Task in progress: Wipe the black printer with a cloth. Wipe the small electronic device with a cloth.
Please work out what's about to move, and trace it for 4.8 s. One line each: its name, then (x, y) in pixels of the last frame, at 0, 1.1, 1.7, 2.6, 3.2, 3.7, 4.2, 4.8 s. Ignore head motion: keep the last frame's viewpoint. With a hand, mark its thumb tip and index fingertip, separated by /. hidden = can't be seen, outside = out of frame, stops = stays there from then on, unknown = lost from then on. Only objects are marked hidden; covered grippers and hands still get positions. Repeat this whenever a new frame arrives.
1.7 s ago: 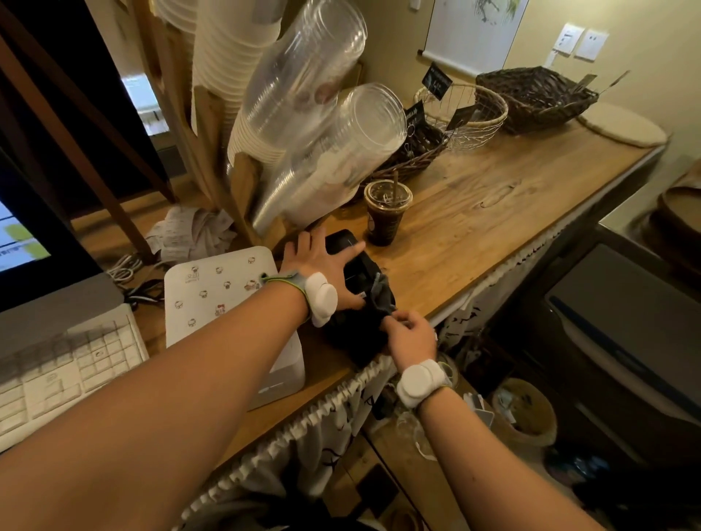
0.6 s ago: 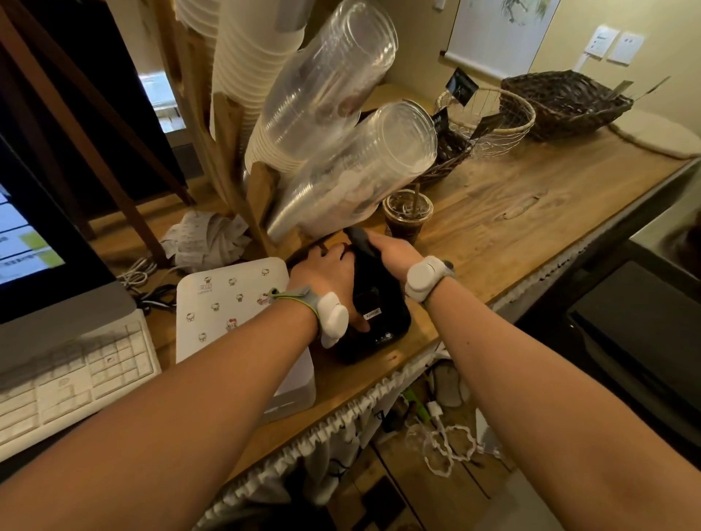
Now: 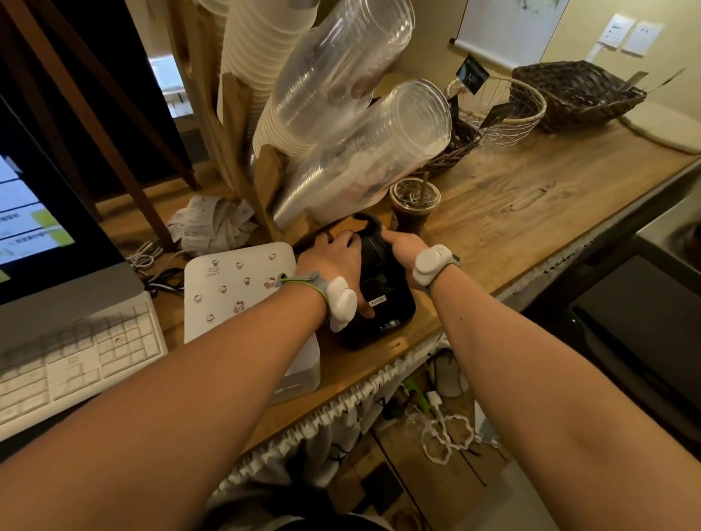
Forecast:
dark gray cloth: (372, 232) (393, 255) (360, 244) (410, 279) (409, 289) (408, 288) (389, 276) (219, 265)
white box printer with stickers: (248, 312) (248, 312) (248, 312) (256, 327) (273, 320) (279, 314) (280, 318) (271, 322)
left hand: (374, 318)/(357, 241) (374, 318)/(359, 236) (330, 272)/(319, 277) (237, 284)/(219, 289) (250, 288)/(232, 271) (256, 282)/(226, 272) (252, 275)/(203, 253) (198, 282)/(201, 279)
right hand: (375, 228)/(376, 243) (402, 267)/(390, 264) (362, 257)/(351, 222) (384, 243)/(390, 254) (371, 268)/(380, 275) (369, 266)/(379, 274) (357, 254)/(372, 262) (213, 237)/(206, 242)

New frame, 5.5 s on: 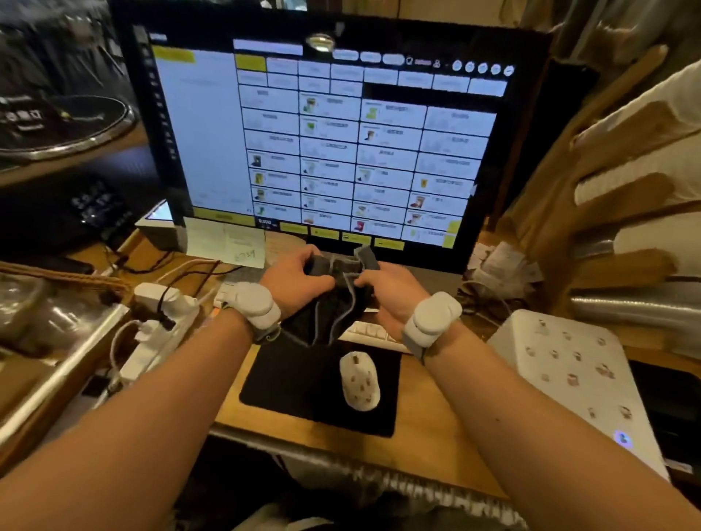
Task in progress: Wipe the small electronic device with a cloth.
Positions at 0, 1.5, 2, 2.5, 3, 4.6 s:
dark gray cloth: (329, 298) (134, 201) (168, 214) (189, 213) (192, 212) (154, 210)
left hand: (334, 281)/(328, 270) (136, 176)/(136, 154) (167, 215)/(178, 199) (189, 208)/(185, 202) (192, 203)/(195, 209) (151, 207)/(156, 210)
right hand: (356, 285)/(345, 275) (122, 228)/(137, 214) (158, 241)/(176, 232) (167, 222)/(178, 228) (169, 224)/(178, 231) (165, 229)/(179, 232)

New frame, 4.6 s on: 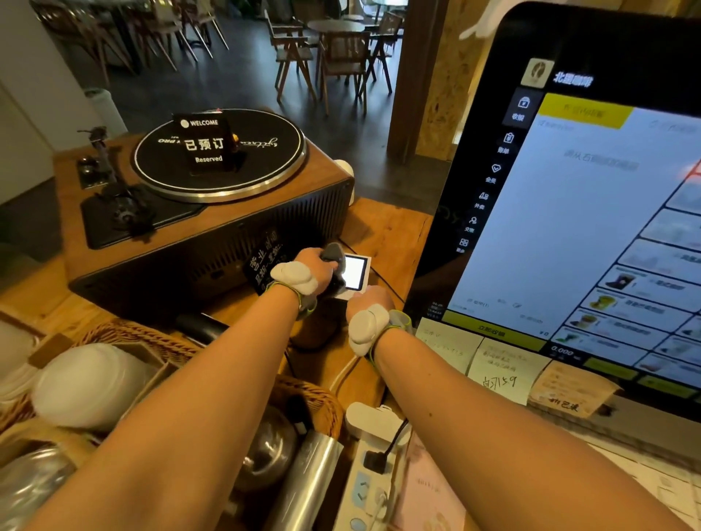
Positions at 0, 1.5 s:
dark gray cloth: (331, 266) (345, 270)
left hand: (332, 264)/(330, 264) (313, 272)/(319, 274)
right hand: (358, 302)/(365, 302) (338, 294)/(334, 275)

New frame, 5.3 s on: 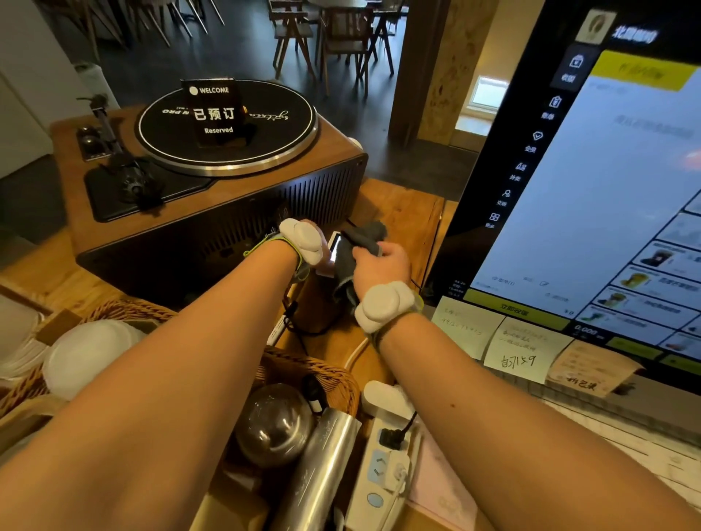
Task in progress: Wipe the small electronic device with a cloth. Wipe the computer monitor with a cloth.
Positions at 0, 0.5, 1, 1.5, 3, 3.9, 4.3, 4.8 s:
dark gray cloth: (355, 254) (328, 263) (329, 276) (355, 291) (493, 200) (655, 62) (498, 265) (626, 141)
left hand: (314, 271)/(313, 264) (309, 236)/(312, 238) (316, 237)/(313, 235) (347, 210)/(343, 199) (502, 43)/(533, 116) (520, 53)/(523, 119) (490, 72)/(496, 114) (521, 79)/(507, 91)
right hand: (362, 248)/(362, 255) (342, 270)/(338, 260) (336, 275)/(336, 275) (386, 268)/(365, 257) (522, 234)/(514, 202) (693, 87)/outside (519, 276)/(519, 262) (641, 164)/(660, 137)

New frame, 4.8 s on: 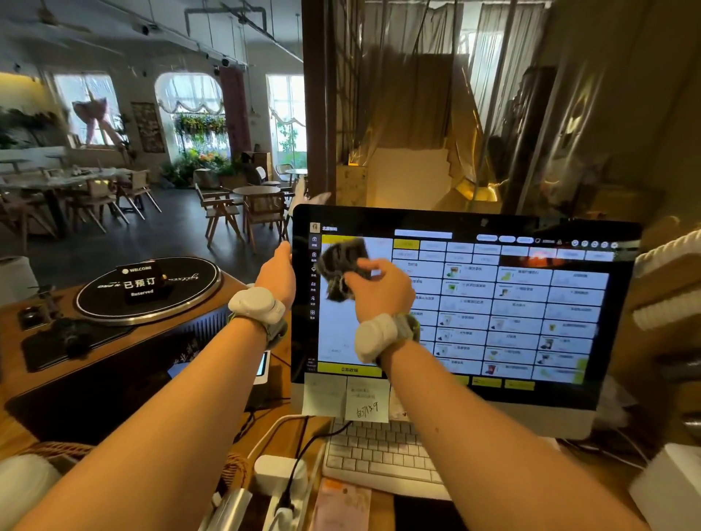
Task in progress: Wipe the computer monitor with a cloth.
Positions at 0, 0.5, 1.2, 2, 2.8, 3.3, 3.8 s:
dark gray cloth: (343, 266) (364, 225) (395, 236) (421, 290) (439, 352) (492, 255) (516, 264)
left hand: (288, 249)/(295, 252) (288, 212)/(287, 211) (351, 209)/(364, 200) (396, 210)/(402, 205) (428, 215)/(436, 207) (461, 209)/(473, 209) (494, 211)/(502, 209)
right hand: (351, 274)/(357, 262) (374, 232)/(380, 217) (407, 239)/(413, 225) (437, 295)/(441, 284) (452, 358)/(459, 347) (506, 252)/(517, 246) (531, 260)/(535, 249)

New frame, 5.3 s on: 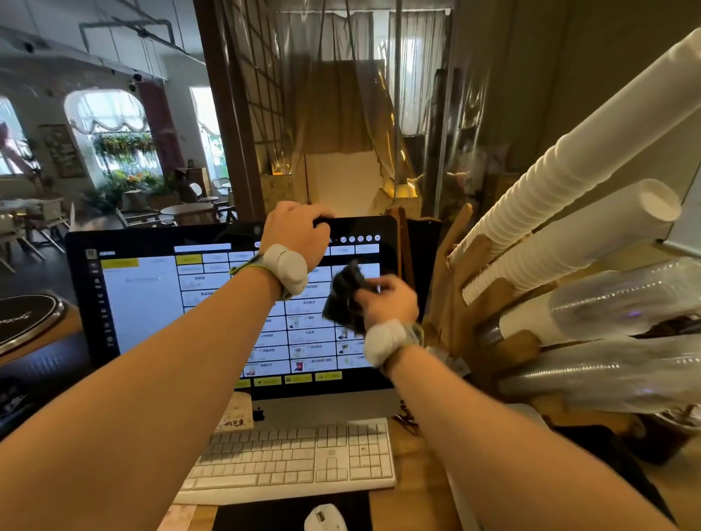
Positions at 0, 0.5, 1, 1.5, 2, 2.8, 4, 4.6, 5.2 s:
dark gray cloth: (347, 298) (369, 301) (362, 384) (327, 398) (370, 431) (382, 459) (408, 441) (403, 464) (398, 447)
left hand: (317, 221)/(333, 215) (334, 234)/(345, 216) (327, 351)/(329, 366) (291, 392)/(289, 408) (350, 437)/(341, 436) (390, 439)/(374, 431) (363, 388)/(356, 382) (415, 459)/(397, 418) (384, 408)/(379, 403)
right hand: (361, 296)/(362, 285) (382, 299)/(388, 297) (370, 385)/(378, 384) (338, 395)/(345, 397) (377, 426)/(384, 421) (398, 398)/(374, 418) (420, 375)/(438, 399) (418, 395)/(418, 392) (425, 385)/(429, 392)

